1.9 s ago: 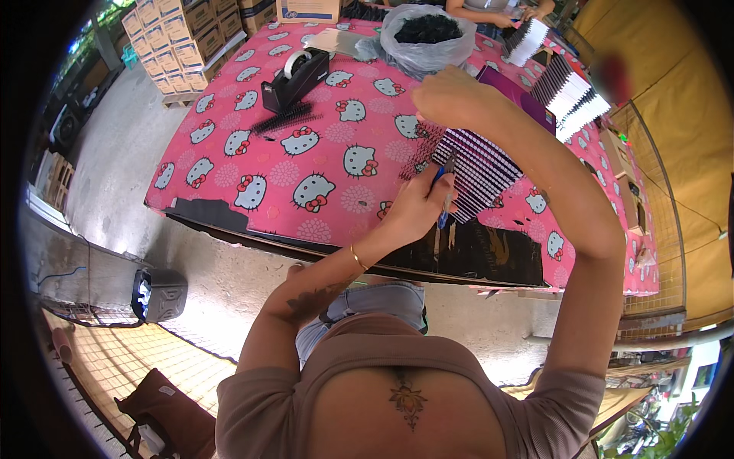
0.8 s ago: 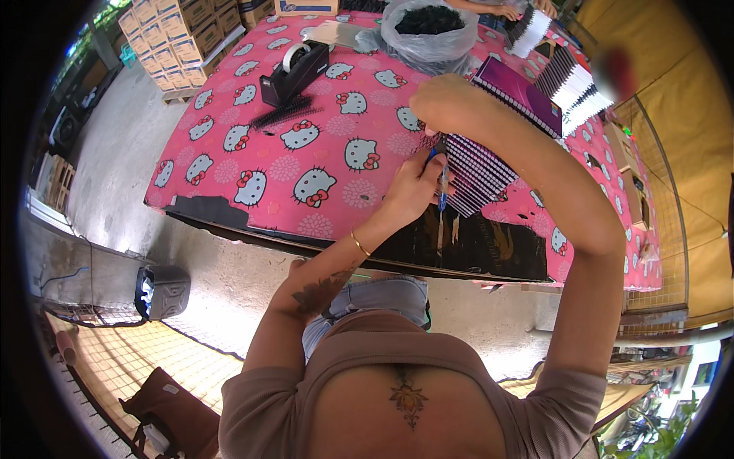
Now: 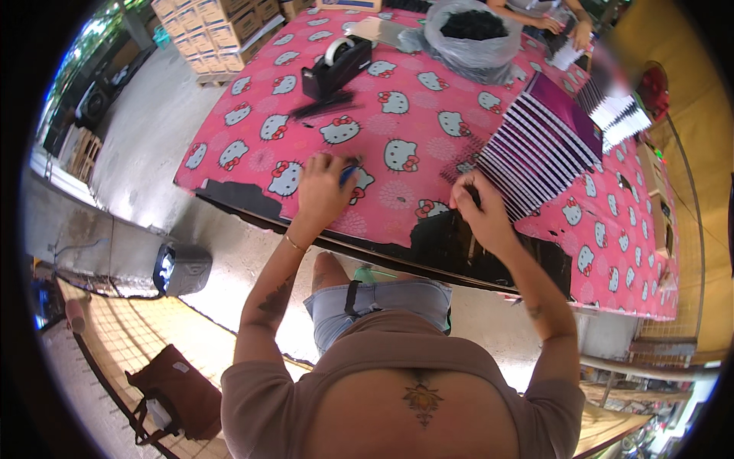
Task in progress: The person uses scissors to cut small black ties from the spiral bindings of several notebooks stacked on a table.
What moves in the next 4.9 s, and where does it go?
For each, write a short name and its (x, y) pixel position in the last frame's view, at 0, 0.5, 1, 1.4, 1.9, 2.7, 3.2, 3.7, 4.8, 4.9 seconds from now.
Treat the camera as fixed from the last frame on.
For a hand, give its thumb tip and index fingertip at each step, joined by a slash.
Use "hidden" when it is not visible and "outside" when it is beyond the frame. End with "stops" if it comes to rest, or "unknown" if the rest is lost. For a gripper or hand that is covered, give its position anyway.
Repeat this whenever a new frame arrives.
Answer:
blue-handled cutters: (347, 173) (343, 185) (343, 185) (343, 185) (342, 181) (353, 181) (470, 184) stops
bunch of black coil clippings: (470, 195) (450, 237) (455, 244) (469, 248) (401, 148) hidden hidden hidden hidden hidden
left hand: (354, 172)/(347, 156) (260, 154)/(261, 146) (451, 204)/(445, 195) (457, 215)/(454, 207) (348, 182)/(348, 170) (362, 191)/(357, 161) (474, 178)/(480, 180) (477, 170)/(480, 178) stops
right hand: (456, 191)/(457, 190) (451, 218)/(447, 225) (468, 230)/(456, 228) (485, 231)/(472, 230) (411, 122)/(405, 131) (455, 94)/(436, 86) (475, 141)/(471, 125) (478, 131)/(472, 123) (469, 143)/(462, 128) (469, 141)/(463, 128)

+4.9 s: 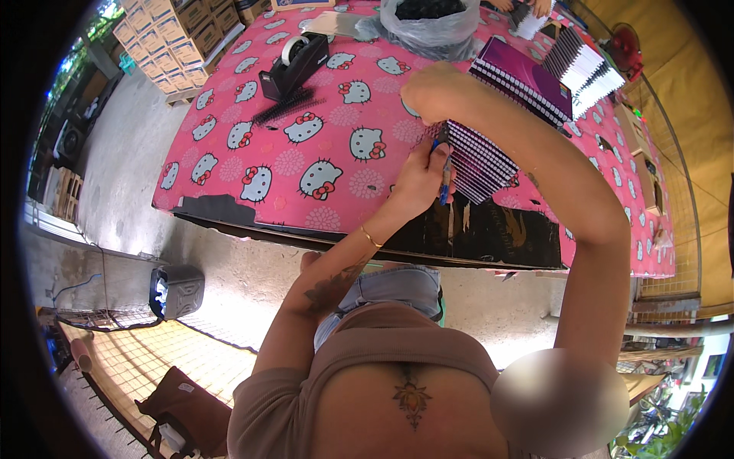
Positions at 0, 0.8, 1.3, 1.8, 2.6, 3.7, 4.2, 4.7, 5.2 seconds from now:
blue-handled cutters: (443, 161) (440, 170) (438, 173) (437, 177) (434, 184) (431, 177) (441, 213) (484, 252) (487, 251)
left hand: (446, 148)/(451, 156) (440, 161)/(445, 168) (439, 163)/(442, 167) (438, 165)/(439, 172) (435, 175)/(437, 179) (437, 177)/(438, 182) (458, 210)/(457, 183) (470, 256)/(498, 234) (488, 245)/(510, 222)
right hand: (434, 119)/(427, 107) (431, 124)/(429, 118) (433, 129)/(425, 125) (425, 129)/(420, 126) (419, 135)/(420, 134) (422, 143)/(420, 139) (405, 133)/(404, 130) (404, 125)/(401, 121) (402, 124)/(401, 121)

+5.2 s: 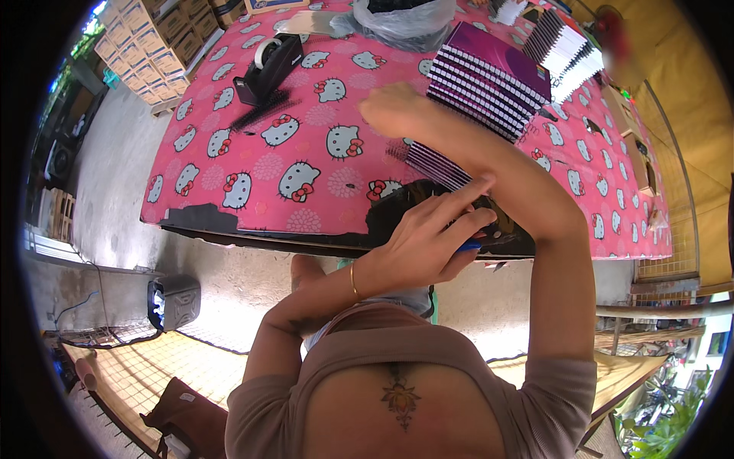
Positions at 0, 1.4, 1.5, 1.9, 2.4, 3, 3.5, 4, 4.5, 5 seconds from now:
blue-handled cutters: (468, 246) (403, 183) (403, 188) (407, 192) (404, 197) (401, 197) (404, 194) (403, 193) (407, 193) (354, 178)
left hand: (468, 239)/(488, 214) (413, 168)/(418, 176) (412, 173)/(418, 181) (410, 170)/(416, 179) (409, 179)/(415, 187) (408, 175)/(414, 186) (408, 169)/(414, 179) (405, 170)/(413, 180) (404, 169)/(415, 182) (366, 180)/(356, 173)
right hand: (377, 119)/(376, 115) (402, 146)/(400, 140) (401, 142)/(397, 137) (402, 146)/(396, 139) (395, 141)/(391, 139) (401, 148)/(401, 144) (404, 151)/(400, 144) (397, 151)/(398, 145) (401, 157)/(397, 146) (372, 143)/(372, 137)

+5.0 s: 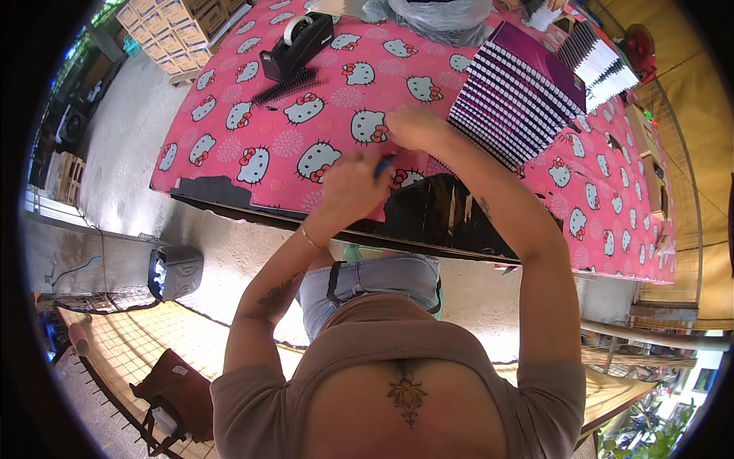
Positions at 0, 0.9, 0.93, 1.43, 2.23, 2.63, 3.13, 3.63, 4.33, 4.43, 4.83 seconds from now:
blue-handled cutters: (383, 165) (353, 124) (353, 124) (353, 124) (476, 94) (485, 81) (476, 86) (461, 79) (462, 103) (456, 104) (448, 99)
left hand: (387, 167)/(377, 159) (360, 95)/(387, 96) (360, 90)/(387, 92) (417, 39)/(412, 35) (439, 99)/(452, 95) (453, 85)/(465, 82) (437, 88)/(453, 84) (443, 93)/(449, 83) (431, 101)/(447, 97) (434, 107)/(445, 100) (428, 115)/(435, 102)
right hand: (395, 131)/(396, 125) (406, 112)/(420, 94) (412, 111)/(425, 95) (409, 107)/(410, 99) (509, 77)/(489, 32) (506, 64)/(484, 35) (501, 83)/(483, 34) (500, 88)/(483, 33) (503, 95)/(484, 32) stops

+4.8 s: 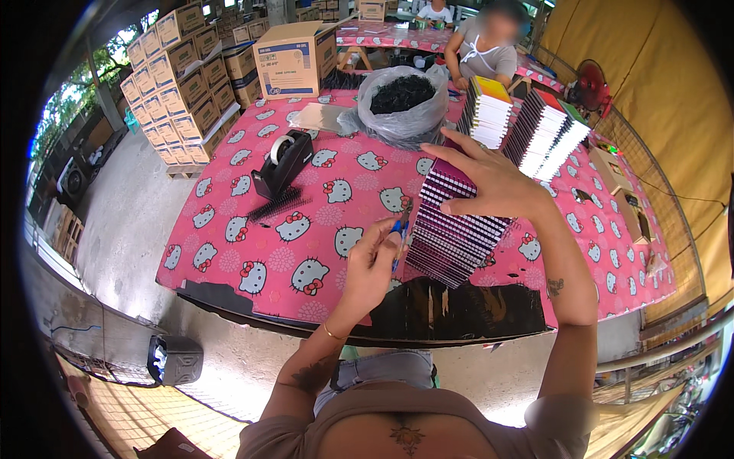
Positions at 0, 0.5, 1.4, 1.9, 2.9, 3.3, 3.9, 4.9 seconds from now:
blue-handled cutters: (400, 231) (407, 242) (410, 242) (404, 232) (403, 250) (391, 253) (390, 255) (408, 254)
left hand: (393, 236)/(400, 222) (395, 236)/(407, 230) (396, 236)/(410, 230) (408, 239)/(401, 216) (409, 257)/(406, 231) (400, 255)/(399, 240) (395, 259)/(396, 248) (400, 249)/(413, 249)
right hand: (448, 212)/(431, 151) (448, 206)/(423, 157) (446, 203)/(424, 160) (444, 204)/(423, 161) (447, 204)/(422, 159) (446, 207)/(421, 162) (439, 206)/(416, 149) unknown

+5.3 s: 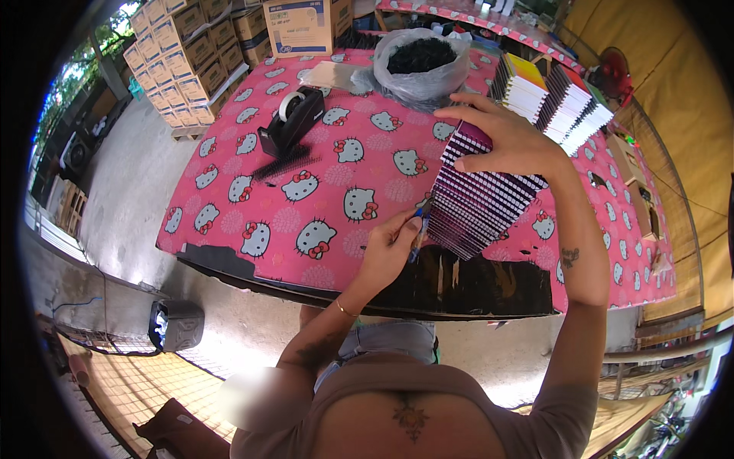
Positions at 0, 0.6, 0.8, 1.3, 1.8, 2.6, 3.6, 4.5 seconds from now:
left hand: (418, 220)/(424, 211) (415, 218)/(422, 208) (412, 213)/(426, 212) (410, 211)/(427, 213) (412, 213)/(427, 213) (422, 225)/(417, 205) (414, 221)/(416, 215) (414, 230)/(413, 223)

